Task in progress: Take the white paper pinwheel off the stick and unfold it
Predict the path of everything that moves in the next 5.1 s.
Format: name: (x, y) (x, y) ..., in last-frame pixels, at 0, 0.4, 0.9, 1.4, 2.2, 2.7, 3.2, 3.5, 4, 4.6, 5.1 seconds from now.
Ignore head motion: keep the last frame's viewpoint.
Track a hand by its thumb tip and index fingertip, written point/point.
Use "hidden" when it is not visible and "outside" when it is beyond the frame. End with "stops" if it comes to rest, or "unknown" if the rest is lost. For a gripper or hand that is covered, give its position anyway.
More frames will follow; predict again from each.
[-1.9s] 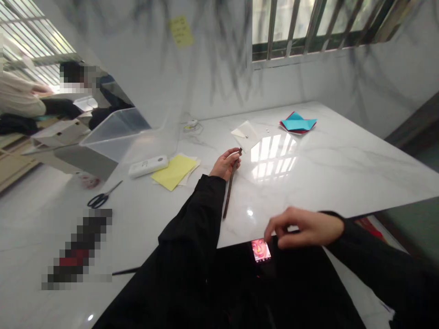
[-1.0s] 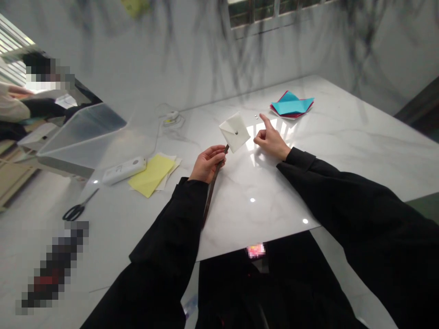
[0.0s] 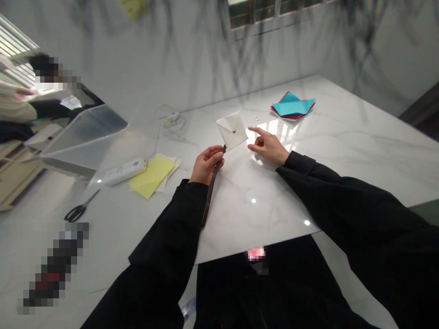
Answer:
white paper pinwheel: (232, 131) (233, 131) (236, 134) (235, 134) (233, 135) (234, 135) (233, 136) (234, 136) (234, 134) (234, 136) (238, 138)
small metal pin: (234, 131) (234, 132) (238, 135) (236, 135) (234, 135) (234, 135) (235, 136) (235, 136) (234, 135) (235, 136) (238, 139)
right hand: (249, 146)/(247, 139) (248, 145)/(248, 143) (257, 142)/(252, 121) (259, 146)/(253, 141) (249, 161)/(241, 163) (253, 149)/(254, 128) (256, 152)/(252, 155) (257, 147)/(251, 138) (256, 154)/(251, 157) (257, 153)/(255, 158) (263, 147)/(257, 147)

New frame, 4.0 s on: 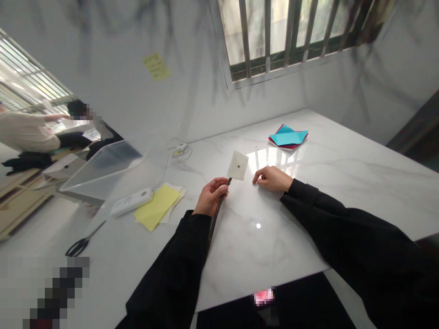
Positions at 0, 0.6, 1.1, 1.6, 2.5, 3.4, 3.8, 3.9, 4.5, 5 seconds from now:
white paper pinwheel: (238, 165) (238, 167) (242, 169) (241, 168) (243, 170) (241, 168) (237, 165) (236, 166) (238, 166) (226, 157)
small metal pin: (239, 166) (239, 167) (242, 170) (241, 168) (244, 170) (241, 168) (238, 165) (237, 166) (239, 166) (227, 157)
right hand: (259, 181)/(255, 184) (261, 180)/(259, 185) (266, 175)/(261, 175) (264, 174)/(259, 160) (262, 172)/(256, 149) (264, 172)/(259, 158) (255, 201)/(249, 207) (256, 192)/(251, 195) (256, 197)/(248, 201) (247, 197)/(245, 199)

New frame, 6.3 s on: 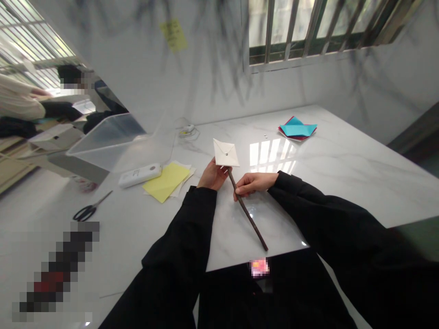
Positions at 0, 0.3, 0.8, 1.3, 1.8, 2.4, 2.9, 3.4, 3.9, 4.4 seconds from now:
white paper pinwheel: (226, 154) (227, 156) (228, 158) (235, 152) (234, 155) (233, 156) (233, 159) (236, 160) (230, 160) (223, 160)
small metal pin: (227, 154) (228, 157) (229, 159) (236, 152) (236, 155) (233, 157) (233, 161) (237, 163) hidden hidden
left hand: (227, 159)/(224, 154) (226, 155)/(228, 155) (228, 154)/(231, 153) (228, 158)/(227, 156) (228, 154)/(228, 154) (232, 161)/(230, 156) (235, 162)/(230, 157) (240, 162)/(237, 157) (231, 160)/(229, 157) (221, 156)/(221, 158)
right hand: (237, 194)/(235, 202) (233, 180)/(233, 185) (237, 165)/(238, 167) (243, 159)/(246, 161) (242, 160)/(247, 163) (241, 162)/(244, 165) (242, 161)/(244, 150) (238, 165)/(237, 164) (240, 162)/(241, 163) (249, 166)/(248, 167)

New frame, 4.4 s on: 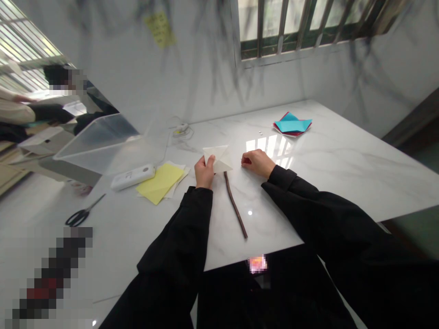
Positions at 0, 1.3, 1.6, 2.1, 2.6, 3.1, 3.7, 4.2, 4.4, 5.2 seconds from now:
white paper pinwheel: (217, 159) (215, 157) (215, 153) (228, 155) (231, 152) (227, 148) (232, 150) (231, 156) (231, 154) (232, 153)
left hand: (215, 155)/(215, 157) (213, 158)/(213, 157) (215, 157)/(213, 155) (230, 164)/(221, 154) unknown
right hand: (244, 165)/(243, 166) (257, 145)/(250, 145) (248, 149)/(244, 148) (234, 153)/(237, 155) (235, 157)/(241, 135) (248, 149)/(243, 147) (246, 150)/(241, 138) (243, 150)/(237, 142) (243, 150)/(240, 141) (244, 146)/(244, 140)

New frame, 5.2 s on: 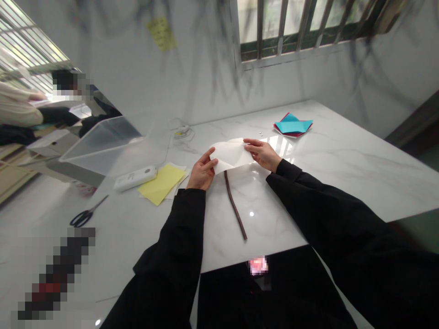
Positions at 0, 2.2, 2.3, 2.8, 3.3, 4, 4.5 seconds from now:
white paper pinwheel: (232, 154) hidden (170, 174) (162, 183) stops
right hand: (244, 147)/(244, 141) (237, 163)/(232, 161) (237, 163)/(232, 161) (238, 163)/(234, 162) (254, 141)/(247, 139) (297, 136)/(296, 134) (295, 132)/(295, 132)

